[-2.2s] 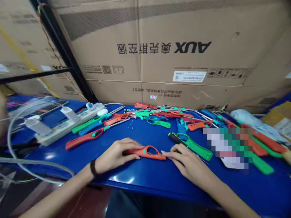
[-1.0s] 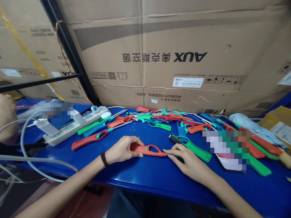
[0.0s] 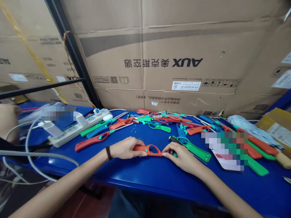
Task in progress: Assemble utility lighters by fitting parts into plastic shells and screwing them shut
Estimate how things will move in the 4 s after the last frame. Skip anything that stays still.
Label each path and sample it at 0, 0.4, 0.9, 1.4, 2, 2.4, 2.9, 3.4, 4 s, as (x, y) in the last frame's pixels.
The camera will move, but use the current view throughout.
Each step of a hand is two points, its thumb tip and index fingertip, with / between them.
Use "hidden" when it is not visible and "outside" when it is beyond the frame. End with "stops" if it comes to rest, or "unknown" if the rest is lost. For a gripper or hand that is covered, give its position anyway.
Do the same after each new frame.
orange-red utility lighter: (148, 151) (147, 154) (149, 150) (149, 152) (148, 151) (147, 150) (144, 155) (145, 156) (156, 146)
left hand: (147, 156)/(146, 152) (149, 153)/(146, 158) (143, 142)/(145, 145) (137, 157)/(141, 145) (137, 155)/(141, 145) (137, 156)/(141, 146) (131, 158)/(136, 150) (138, 159)/(144, 150) (150, 149)/(148, 146)
right hand: (163, 153)/(163, 154) (158, 154)/(160, 165) (160, 153)/(163, 161) (163, 155)/(167, 156) (163, 155)/(159, 153) (161, 153)/(158, 153) (158, 160)/(154, 160) (158, 160)/(154, 159) (166, 149)/(162, 145)

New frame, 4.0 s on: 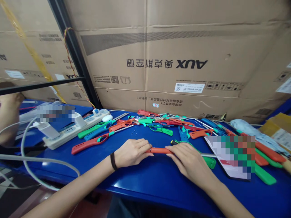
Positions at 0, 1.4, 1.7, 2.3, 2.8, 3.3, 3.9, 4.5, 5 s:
left hand: (153, 154)/(150, 150) (164, 148)/(159, 155) (162, 146)/(157, 153) (163, 146)/(159, 155) (163, 147)/(160, 156) (164, 147)/(160, 155) (164, 148)/(158, 154) (163, 145)/(158, 151) (161, 140)/(158, 149)
right hand: (169, 154)/(165, 149) (166, 131)/(167, 137) (163, 136)/(170, 147) (166, 132)/(172, 145) (166, 132)/(171, 144) (179, 121)/(174, 119) (176, 124)/(180, 128) (171, 128)/(167, 128) (168, 130)/(164, 131)

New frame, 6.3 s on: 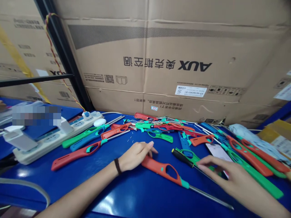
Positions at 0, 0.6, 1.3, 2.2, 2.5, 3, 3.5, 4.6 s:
orange-red utility lighter: (163, 170) (178, 177) (178, 177) (170, 187) (171, 187) (171, 186) (170, 181) (167, 183)
black and yellow screwdriver: (183, 157) (180, 156) (177, 157) (171, 141) (169, 140) (174, 138) (170, 140) (166, 148)
small silver screw: hidden (137, 150) (138, 152) (150, 177) (149, 175) (151, 173) (152, 169) hidden
left hand: (153, 142)/(158, 154) (130, 133)/(130, 136) (137, 152)/(137, 153) (149, 178)/(151, 178) (148, 176)/(149, 177) (148, 183)/(155, 175) (150, 181)/(155, 168) (150, 182)/(156, 168)
right hand: (200, 167)/(199, 167) (178, 158)/(179, 153) (170, 168)/(162, 162) (167, 142)/(167, 134) (165, 142)/(165, 134) (170, 140)/(171, 133) (169, 139)/(170, 134) (160, 147)/(161, 141)

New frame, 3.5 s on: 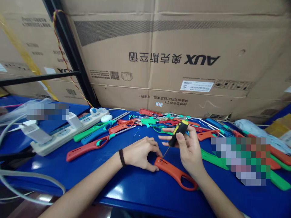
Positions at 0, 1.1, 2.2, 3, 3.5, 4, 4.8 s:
orange-red utility lighter: (176, 173) (173, 174) (174, 175) (172, 172) (171, 173) (171, 173) (168, 172)
black and yellow screwdriver: (179, 132) (175, 139) (166, 136) (165, 140) (173, 135) (168, 136) (168, 137)
right hand: (177, 131)/(177, 127) (169, 139)/(169, 133) (172, 127)/(161, 130) (171, 132)/(159, 135) (171, 134)/(166, 133) (174, 129)/(163, 135) (175, 134)/(161, 139)

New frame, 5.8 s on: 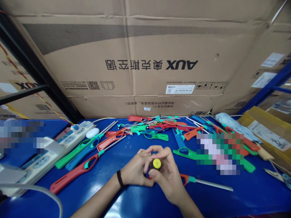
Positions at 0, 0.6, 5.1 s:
orange-red utility lighter: (183, 179) (162, 177) (70, 157)
black and yellow screwdriver: (155, 165) (154, 159) hidden
left hand: (154, 180)/(155, 168) (154, 183)/(154, 170) (145, 138)/(145, 137)
right hand: (153, 170)/(153, 160) (166, 154)/(153, 157) unknown

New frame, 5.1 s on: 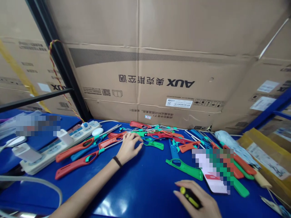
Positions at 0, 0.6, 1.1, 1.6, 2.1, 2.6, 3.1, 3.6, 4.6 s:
blue lighter shell half: (148, 140) (150, 140) (154, 142) (158, 161) (151, 178) stops
blue lighter shell half: (174, 150) (174, 150) (176, 142) (179, 139) (186, 137) (153, 158) (148, 162) (148, 158) (151, 162)
metal nozzle tube with green collar and wires: hidden hidden hidden hidden hidden hidden hidden (127, 133) (133, 121)
left hand: (142, 143)/(142, 143) (148, 140)/(148, 142) (146, 137)/(145, 140) (147, 162)/(150, 162) (147, 194)/(150, 173) (130, 145)/(128, 155) (122, 135)/(122, 136) (124, 137)/(124, 134) (127, 121)/(125, 126)

